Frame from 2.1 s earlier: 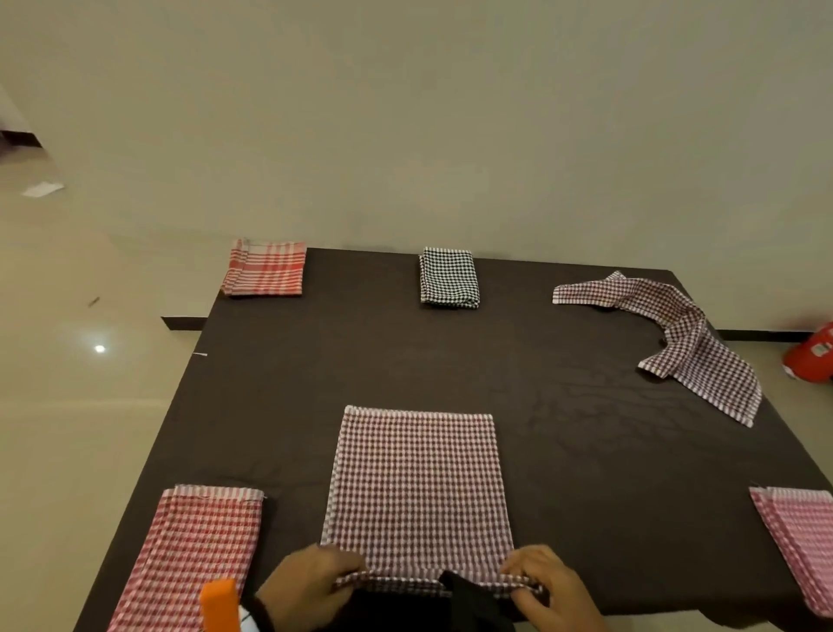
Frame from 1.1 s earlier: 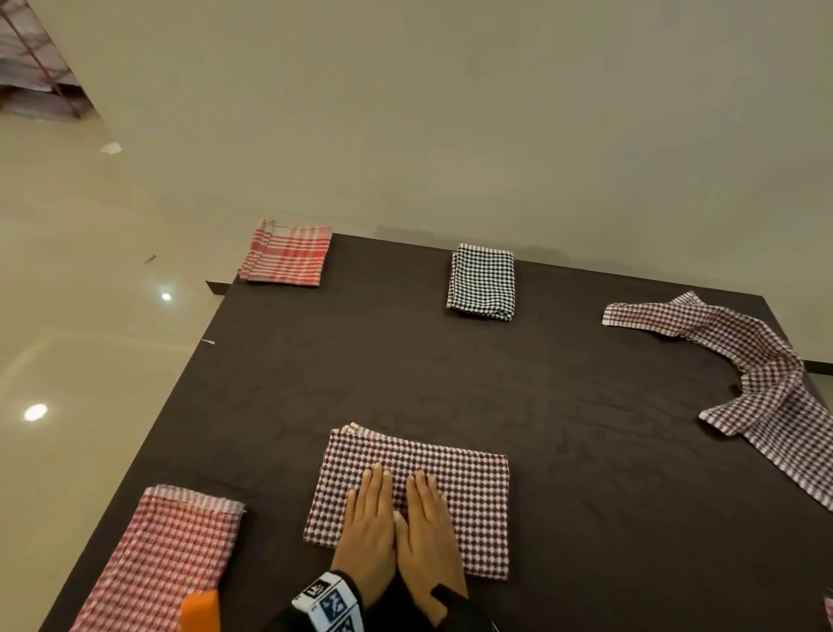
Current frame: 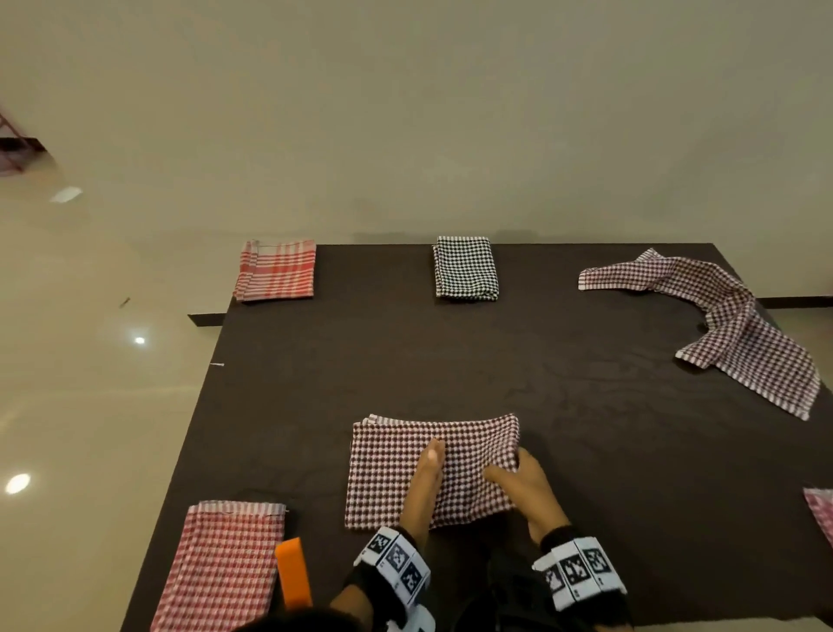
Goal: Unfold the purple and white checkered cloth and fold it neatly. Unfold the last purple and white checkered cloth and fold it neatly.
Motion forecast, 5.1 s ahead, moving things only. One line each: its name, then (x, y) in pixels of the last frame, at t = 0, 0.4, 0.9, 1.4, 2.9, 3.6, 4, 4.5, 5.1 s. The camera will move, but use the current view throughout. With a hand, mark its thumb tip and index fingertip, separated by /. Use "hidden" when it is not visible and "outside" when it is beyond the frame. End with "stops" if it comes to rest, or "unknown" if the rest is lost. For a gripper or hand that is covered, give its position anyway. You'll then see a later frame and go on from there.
purple and white checkered cloth: (432, 472) (395, 464) (386, 469) (394, 471) (497, 515) stops
purple and white checkered cloth: (729, 313) (729, 313) (729, 313) (729, 313) (729, 313) (729, 313) (734, 317) (703, 328) (587, 396)
left hand: (433, 447)/(435, 442) (354, 452)/(371, 452) (355, 488)/(346, 439) (385, 505)/(370, 472) (501, 582)/(490, 542) (598, 444)/(596, 412) (692, 370)/(676, 352) (659, 360)/(661, 368) (608, 288)/(633, 288)
right hand: (485, 472)/(493, 456) (356, 474)/(367, 432) (388, 482)/(388, 466) (404, 461)/(442, 423) (518, 540)/(525, 515) (709, 439)/(722, 411) (708, 347)/(725, 351) (695, 376)/(688, 369) (623, 329)/(605, 325)

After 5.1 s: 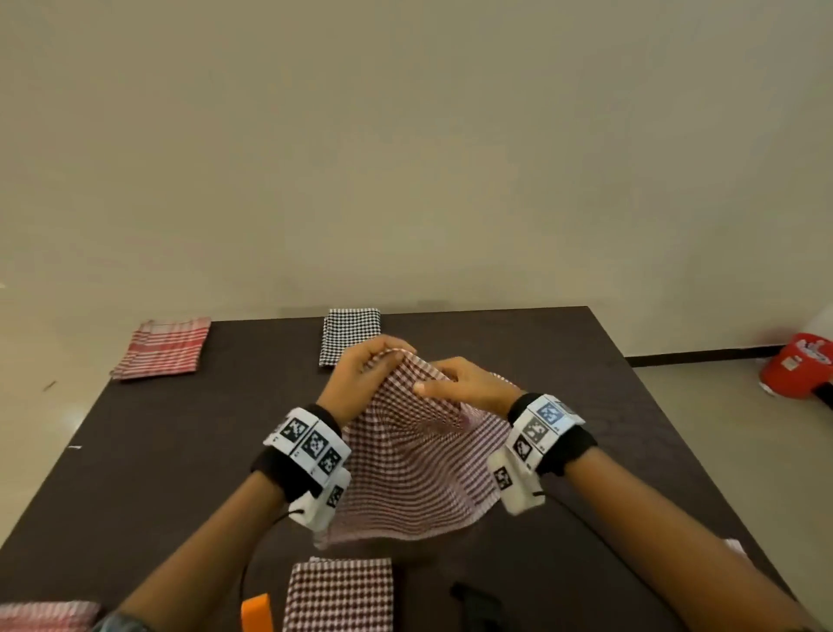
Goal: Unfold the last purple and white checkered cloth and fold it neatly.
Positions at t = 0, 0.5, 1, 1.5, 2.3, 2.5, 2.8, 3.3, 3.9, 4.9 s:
purple and white checkered cloth: (414, 456) (412, 410) (407, 410) (415, 468) (415, 468) (415, 468) (415, 468) (415, 468) (429, 461) (390, 458)
left hand: (398, 352)/(413, 350) (280, 299)/(285, 298) (254, 420)/(274, 408) (350, 470)/(349, 438) (351, 415)/(334, 395) (349, 399)/(337, 376) (399, 429)/(391, 401) (344, 480)/(324, 453) (297, 532)/(286, 486) (524, 458)/(511, 470)
right hand: (413, 388)/(405, 385) (520, 367)/(535, 381) (552, 459)/(540, 448) (444, 469)/(446, 442) (484, 369)/(486, 372) (476, 372)/(479, 364) (408, 412)/(405, 386) (440, 456)/(451, 422) (542, 514)/(560, 515) (535, 434)/(528, 429)

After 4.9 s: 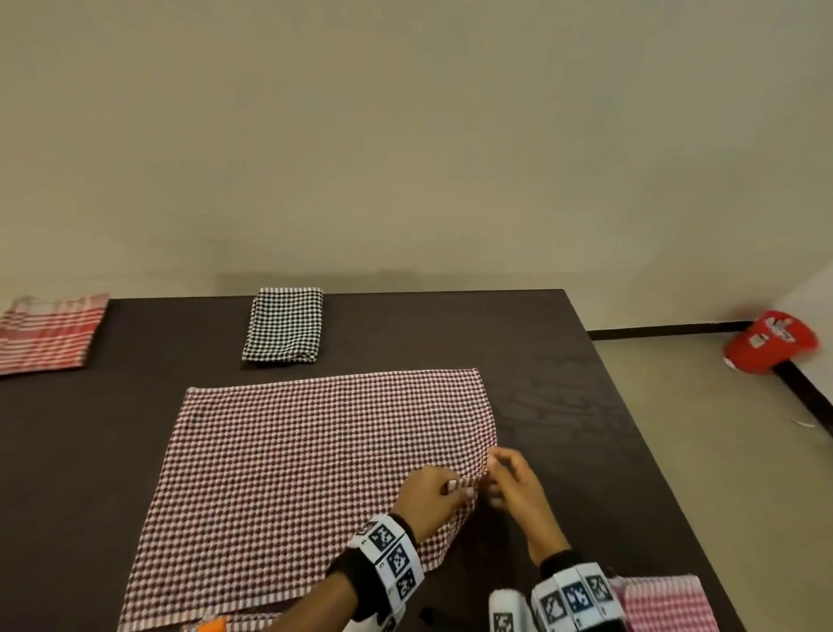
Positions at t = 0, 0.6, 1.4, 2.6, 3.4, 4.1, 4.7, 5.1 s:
purple and white checkered cloth: (319, 480) (290, 486) (253, 497) (254, 485) (242, 485) (227, 472) (244, 482) (258, 470)
left hand: (472, 489)/(455, 507) (355, 503)/(346, 515) (143, 594)/(137, 596) (230, 532)/(248, 479) (205, 570)/(220, 531) outside/(174, 614) (168, 460)/(170, 457) (185, 431)/(182, 421)
right hand: (488, 459)/(481, 452) (358, 369)/(366, 355) (193, 479)/(203, 435) (288, 520)/(308, 467) (338, 567)/(311, 562) (282, 560)/(297, 543) (322, 449)/(321, 462) (328, 418)/(336, 412)

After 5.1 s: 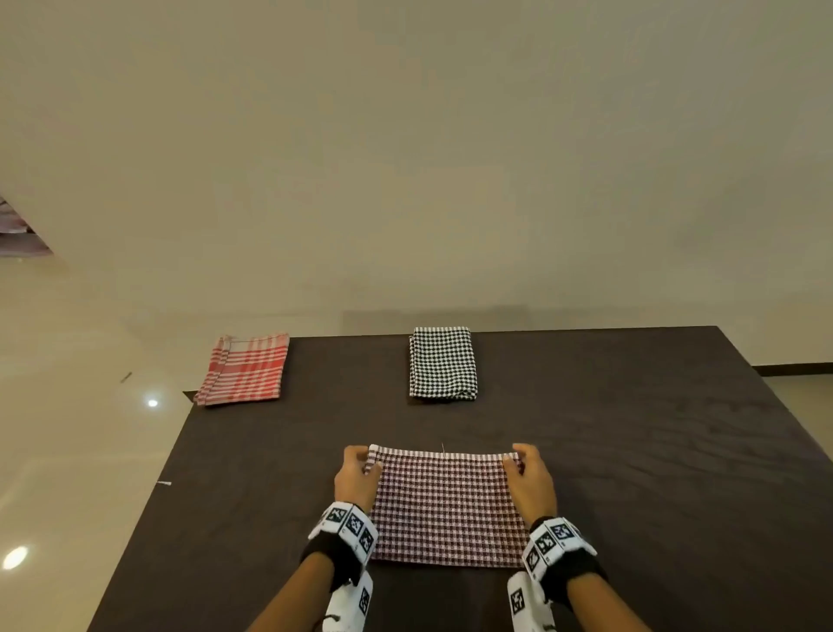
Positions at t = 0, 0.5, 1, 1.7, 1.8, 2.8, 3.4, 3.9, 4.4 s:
purple and white checkered cloth: (444, 506) (445, 506) (444, 505) (402, 501) (399, 501) (396, 499) (583, 468) (706, 358) (696, 359)
left hand: (378, 462)/(370, 453) (388, 551)/(404, 516) (438, 504)/(441, 496) (368, 507)/(370, 489) (361, 511)/(362, 480) (396, 514)/(368, 472) (553, 433)/(545, 422) (687, 347)/(664, 327) (694, 371)/(678, 347)
right hand: (505, 457)/(508, 451) (472, 525)/(494, 486) (504, 527)/(516, 514) (356, 547)/(365, 492) (380, 529)/(372, 489) (405, 487)/(419, 478) (626, 446)/(614, 442) (736, 335)/(736, 342) (706, 343)/(705, 335)

